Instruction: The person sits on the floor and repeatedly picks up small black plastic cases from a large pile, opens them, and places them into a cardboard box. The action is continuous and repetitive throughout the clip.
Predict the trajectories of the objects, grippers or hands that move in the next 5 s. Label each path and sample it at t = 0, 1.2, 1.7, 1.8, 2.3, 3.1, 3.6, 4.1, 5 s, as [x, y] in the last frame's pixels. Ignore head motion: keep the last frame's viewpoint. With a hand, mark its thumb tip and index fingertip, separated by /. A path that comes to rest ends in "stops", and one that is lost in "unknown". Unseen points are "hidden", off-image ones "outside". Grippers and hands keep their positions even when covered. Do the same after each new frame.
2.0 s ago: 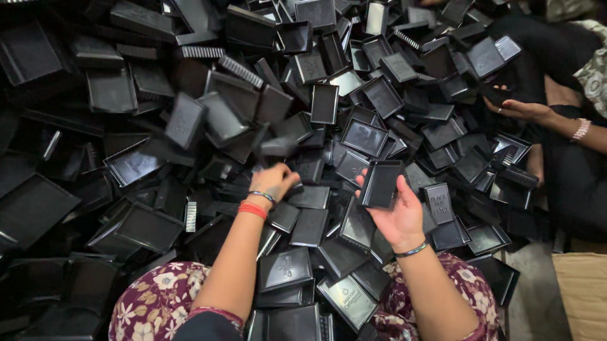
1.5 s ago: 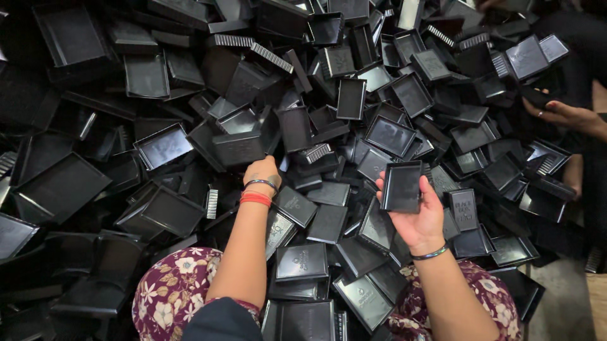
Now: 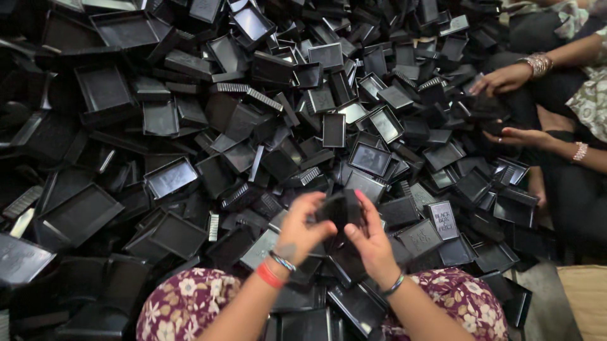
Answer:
black plastic case: [339, 210] [343, 272] [349, 264] [349, 264] [349, 264] [349, 264] [349, 264] hidden hidden
black ribbed plastic case: hidden hidden hidden [272, 182] [368, 211] [356, 214] [340, 218] [331, 224] [309, 238]
left hand: [335, 228]/[317, 215] [353, 233]/[337, 232] [261, 184]/[256, 178] [275, 191]/[263, 181] [267, 187]/[251, 171] [348, 229]/[343, 208] [343, 228]/[321, 198] [328, 212]/[308, 207] [310, 241]/[308, 232]
right hand: [349, 229]/[357, 195] [402, 213]/[368, 215] [363, 217]/[355, 215] [352, 228]/[356, 208] [361, 235]/[366, 196] [352, 236]/[369, 203] [347, 240]/[352, 208] [355, 258]/[353, 238] [402, 194]/[391, 195]

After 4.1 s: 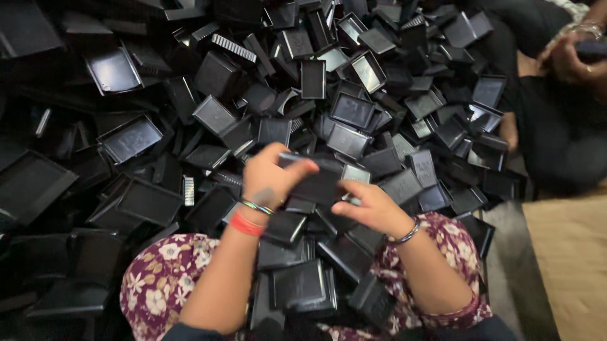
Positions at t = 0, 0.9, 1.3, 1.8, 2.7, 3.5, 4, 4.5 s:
black ribbed plastic case: [313, 180] [291, 196] [297, 208] [280, 142] [306, 155] hidden hidden hidden
stack of black plastic cases: hidden [368, 161] [339, 171] [344, 153] [342, 176] hidden hidden hidden
stack of black plastic cases: hidden hidden hidden hidden hidden hidden [365, 237] [364, 252]
left hand: [310, 168]/[288, 165] [292, 199]/[288, 190] [297, 216]/[294, 194] [288, 137]/[288, 144] [316, 158]/[317, 142] outside/[606, 256] [344, 240]/[353, 200] [310, 239]/[341, 208]
right hand: [337, 212]/[334, 193] [382, 146]/[371, 148] [327, 170]/[347, 155] [335, 149]/[329, 154] [339, 172]/[343, 159] outside [383, 252]/[393, 234] [373, 249]/[374, 241]

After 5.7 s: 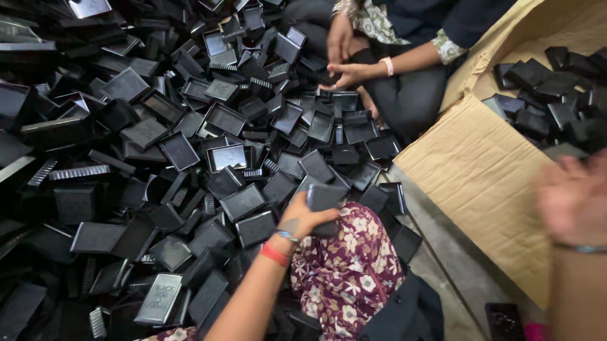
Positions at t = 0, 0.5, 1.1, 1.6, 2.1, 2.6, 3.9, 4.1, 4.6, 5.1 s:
stack of black plastic cases: [325, 203] [593, 164] hidden hidden hidden hidden hidden hidden hidden hidden
black plastic case: hidden [318, 174] [318, 174] [318, 174] [261, 167] [423, 161] hidden hidden hidden hidden
stack of black plastic cases: hidden hidden hidden hidden hidden hidden [222, 192] [229, 230] [169, 245] [141, 288]
black plastic case: hidden hidden hidden hidden hidden hidden hidden [264, 230] [254, 210] [247, 220]
left hand: [335, 214]/[314, 195] [300, 202]/[275, 174] [288, 189]/[260, 173] [304, 229]/[282, 214] [278, 186]/[282, 184] [271, 200]/[259, 185] [227, 212]/[218, 196] [228, 238]/[232, 232] [179, 256]/[188, 237] [155, 292]/[148, 273]
right hand: [570, 164]/[570, 136] [583, 171]/[572, 150] [370, 209]/[362, 196] [305, 187]/[320, 164] [300, 176]/[304, 167] [442, 179]/[439, 163] [272, 244]/[261, 221] [278, 238]/[268, 222] [253, 228]/[262, 200] [250, 234]/[257, 217]

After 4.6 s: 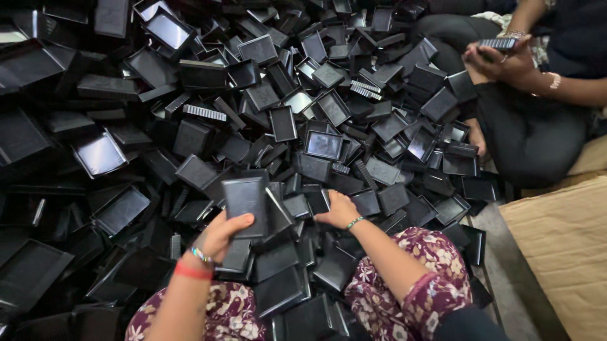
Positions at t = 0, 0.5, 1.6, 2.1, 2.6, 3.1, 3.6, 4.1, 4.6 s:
stack of black plastic cases: [247, 206] [214, 234] [485, 267] outside hidden hidden hidden hidden hidden
stack of black plastic cases: hidden hidden hidden hidden hidden [266, 239] [287, 261] [329, 324] [275, 287]
stack of black plastic cases: hidden hidden hidden hidden hidden [322, 242] [339, 272] [311, 240] [269, 262]
left hand: [254, 219]/[262, 204] [225, 242]/[222, 223] [483, 283]/[477, 260] [417, 279]/[394, 222] [298, 337]/[302, 274] [270, 243]/[263, 232] [289, 263]/[290, 246] outside/[319, 309] [269, 247]/[273, 245]
right hand: [313, 219]/[328, 195] [312, 223]/[321, 209] [545, 306]/[545, 262] outside [331, 297]/[329, 257] [336, 248]/[335, 230] [335, 277]/[336, 251] [304, 237]/[307, 241] [291, 284]/[285, 250]

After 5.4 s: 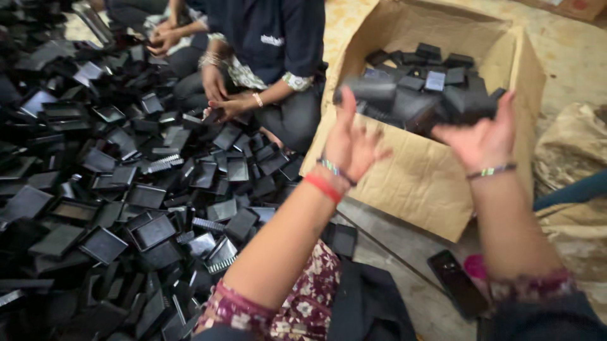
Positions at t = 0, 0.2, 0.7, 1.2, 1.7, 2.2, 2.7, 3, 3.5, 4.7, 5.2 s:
stack of black plastic cases: hidden hidden hidden [221, 306] [236, 336] [236, 327] [195, 301] [189, 311] [221, 310] [456, 88] hidden
stack of black plastic cases: hidden hidden hidden outside outside outside outside outside [162, 326] [123, 340] [297, 256]
left hand: [338, 106]/[361, 107] [311, 149]/[318, 135] outside outside outside outside outside/[182, 328] outside/[167, 336] [157, 307]/[168, 308] [120, 323]/[122, 326] [286, 257]/[270, 238]
right hand: [506, 97]/[466, 98] [485, 115]/[482, 113] [246, 321]/[236, 313] [229, 315]/[230, 298] [226, 340]/[242, 318] [230, 330]/[228, 327] [190, 307]/[196, 295] [182, 316]/[191, 299] [215, 316]/[218, 293] [472, 85]/[462, 99] [305, 276]/[302, 236]

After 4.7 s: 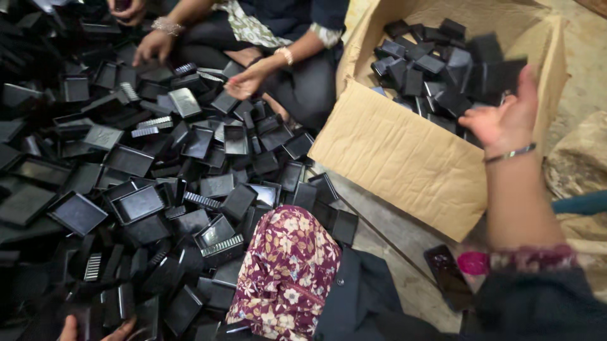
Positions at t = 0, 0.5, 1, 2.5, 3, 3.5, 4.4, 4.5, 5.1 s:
stack of black plastic cases: [100, 311] [297, 242] hidden hidden hidden hidden hidden hidden hidden
stack of black plastic cases: hidden hidden [168, 272] hidden [202, 253] [212, 288] hidden hidden hidden
left hand: [96, 293]/[98, 295] [287, 242]/[268, 219] [201, 265]/[175, 257] [199, 265]/[178, 263] [200, 261]/[180, 254] [198, 279]/[168, 259] [157, 304]/[120, 308] [169, 309]/[131, 312] [181, 309]/[153, 300]
right hand: [516, 76]/[494, 89] [306, 265]/[304, 220] [344, 135]/[333, 117] [242, 259]/[236, 256] [197, 256]/[207, 223] [219, 263]/[203, 243] [382, 82]/[377, 75] [380, 79]/[375, 72] [196, 315]/[165, 275]

